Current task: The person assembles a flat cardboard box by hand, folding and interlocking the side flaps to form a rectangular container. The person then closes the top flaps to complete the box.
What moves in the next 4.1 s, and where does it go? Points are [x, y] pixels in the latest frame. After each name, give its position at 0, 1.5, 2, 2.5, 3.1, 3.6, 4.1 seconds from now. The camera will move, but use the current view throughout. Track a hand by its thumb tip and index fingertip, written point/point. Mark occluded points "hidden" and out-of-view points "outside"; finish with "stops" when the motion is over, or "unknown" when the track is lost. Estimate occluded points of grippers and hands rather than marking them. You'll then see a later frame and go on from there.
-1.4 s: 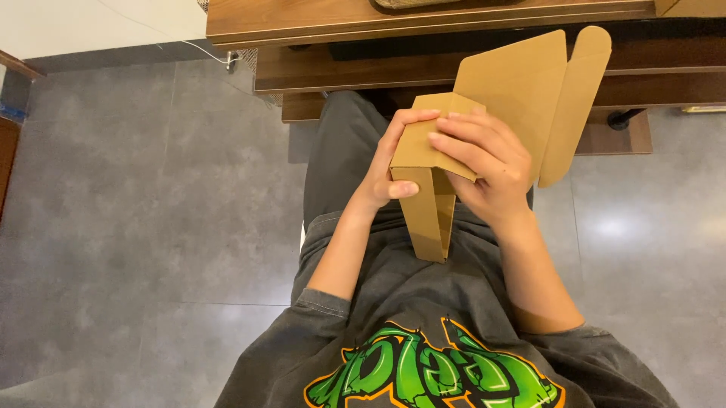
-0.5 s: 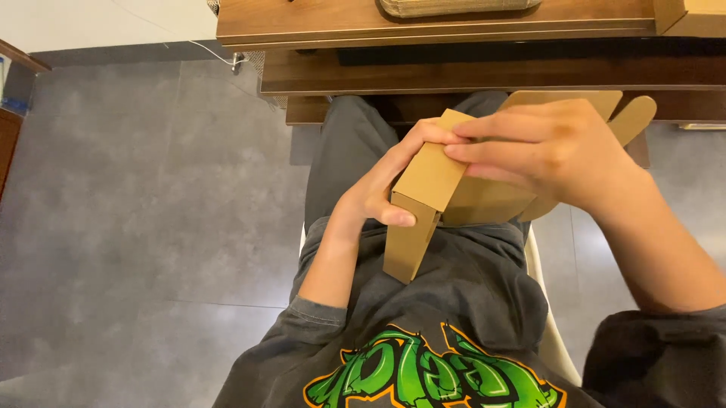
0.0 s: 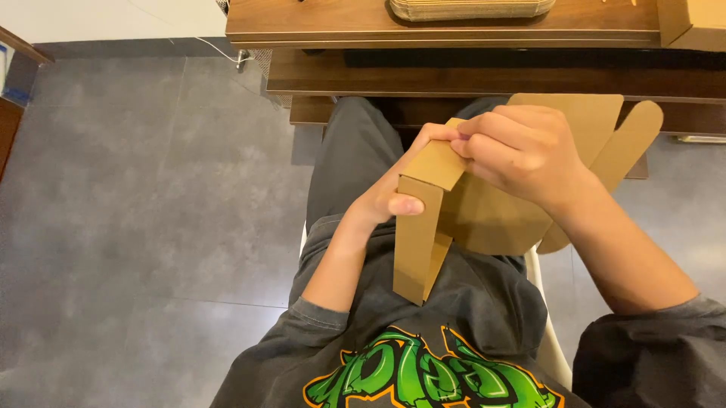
brown cardboard box: [471, 198] [456, 189] [464, 193] [468, 200] [466, 212] [462, 218] [444, 179]
left hand: [420, 204]/[460, 141] [458, 310]/[472, 192] [462, 314]/[494, 203] [445, 320]/[481, 214] [450, 330]/[485, 227] [472, 334]/[490, 233] [448, 286]/[460, 187]
right hand: [461, 129]/[482, 151] [486, 224]/[455, 201] [495, 222]/[461, 187] [494, 198]/[455, 179] [492, 208]/[444, 192] [476, 238]/[434, 203] [484, 226]/[468, 194]

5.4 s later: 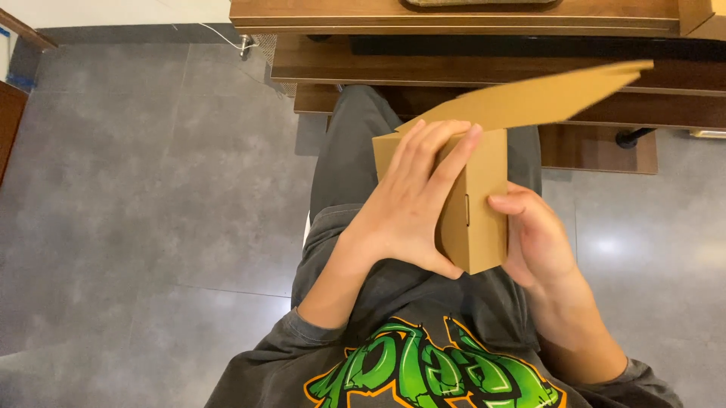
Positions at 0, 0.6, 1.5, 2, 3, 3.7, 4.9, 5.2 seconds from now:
brown cardboard box: [471, 170] [477, 166] [444, 114] [493, 118] [480, 124] [467, 131] [450, 171] [443, 164]
left hand: [470, 267]/[477, 133] [481, 259]/[466, 129] [386, 252]/[356, 90] [391, 133]/[390, 125] [379, 132]/[377, 157] [375, 130]/[365, 159] [387, 165]/[368, 165] [393, 157]/[381, 164]
right hand: [495, 197]/[467, 190] [520, 160]/[465, 151] [531, 142]/[491, 131] [563, 147]/[563, 105] [545, 156]/[552, 121] [530, 167]/[544, 123] [538, 169]/[564, 114] [530, 177]/[563, 119]

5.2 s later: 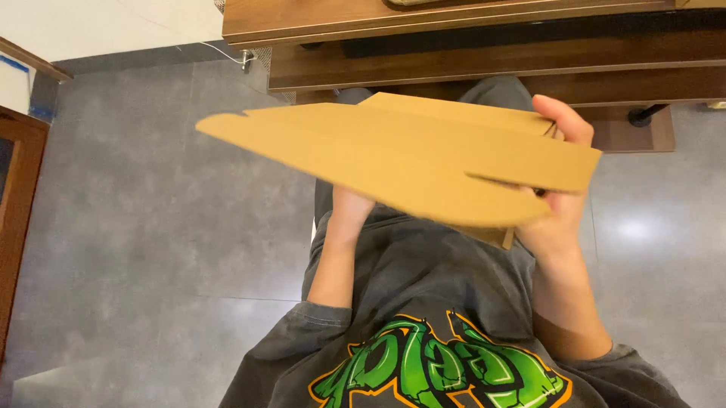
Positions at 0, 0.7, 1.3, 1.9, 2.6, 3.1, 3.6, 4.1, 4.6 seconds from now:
brown cardboard box: [431, 159] [382, 192] [445, 108] [469, 119] [540, 179] [474, 148] [474, 132] [471, 134] [541, 121]
left hand: [385, 155]/[374, 164] [380, 146]/[384, 156] [353, 140]/[375, 138] [389, 159]/[397, 165] [512, 236]/[514, 174] [500, 222]/[469, 131] [474, 204]/[467, 123] [458, 201]/[437, 121] [398, 187]/[431, 136]
right hand: [515, 164]/[543, 103] [467, 207]/[494, 138] [501, 140]/[522, 97] [534, 136]/[541, 96] [520, 117]/[522, 91] [509, 124]/[481, 124] [484, 144]/[463, 139] [456, 168]/[448, 171] [539, 157]/[534, 171]

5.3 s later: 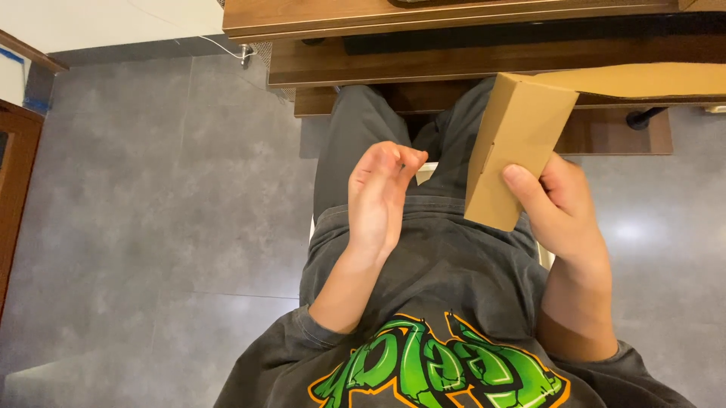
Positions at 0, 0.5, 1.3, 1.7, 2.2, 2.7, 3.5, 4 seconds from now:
brown cardboard box: [528, 136] [531, 137] [543, 127] [539, 136] [536, 136] [532, 137] [522, 139] [518, 140]
left hand: [388, 152]/[407, 163] [395, 158]/[410, 138] [322, 267]/[472, 179] [330, 319]/[486, 221] [410, 352]/[491, 263] [385, 86]/[388, 80] [400, 54]/[395, 29] [409, 58]/[412, 36]
right hand: [515, 170]/[513, 179] [525, 165]/[516, 174] [534, 164]/[536, 185] [532, 168]/[535, 189] [528, 167]/[533, 192] [518, 162]/[512, 173] [510, 163]/[516, 182] [508, 164]/[513, 182]

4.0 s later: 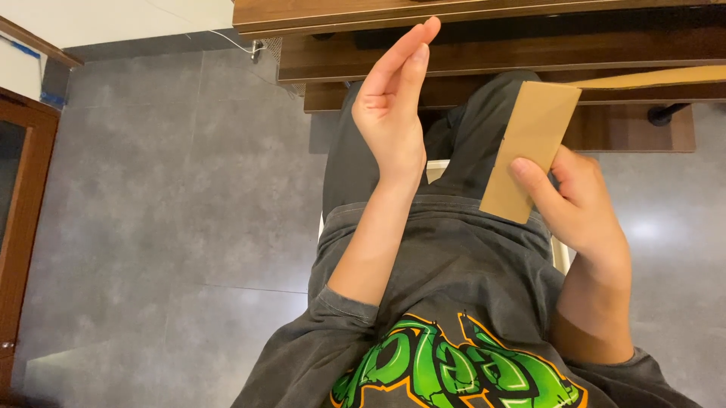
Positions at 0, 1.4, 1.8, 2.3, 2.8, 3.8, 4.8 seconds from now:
left hand: [421, 53]/[424, 30] [398, 90]/[496, 3] [372, 102]/[479, 20] [369, 108]/[475, 47] [398, 131]/[475, 72] [480, 115]/[450, 67] [416, 65]/[431, 134]

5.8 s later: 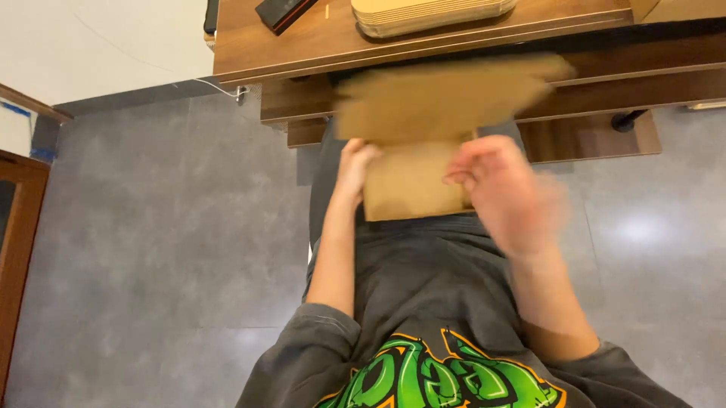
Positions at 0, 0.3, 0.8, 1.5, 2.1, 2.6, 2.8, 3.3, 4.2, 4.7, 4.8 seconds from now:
brown cardboard box: [422, 142] [381, 138] [390, 139] [397, 143] [408, 147] [399, 158] [401, 154] [406, 148] [411, 154] [409, 160] [407, 161]
left hand: [382, 153]/[375, 145] [351, 166]/[355, 157] [356, 164]/[359, 162] [360, 164]/[367, 160] [349, 148]/[339, 136] [352, 146]/[341, 144] [352, 130]/[338, 132] [386, 157]/[341, 121] [337, 122]/[326, 99] [338, 119]/[343, 110] [333, 120]/[340, 112]
right hand: [477, 199]/[466, 156] [604, 155]/[552, 170] [679, 158]/[517, 116] [670, 170]/[511, 116] [460, 150]/[478, 129] [449, 125]/[461, 122] [448, 115]/[453, 107] [446, 151]/[465, 93] [467, 95]/[486, 62] [474, 99]/[472, 82] [477, 97]/[471, 80]

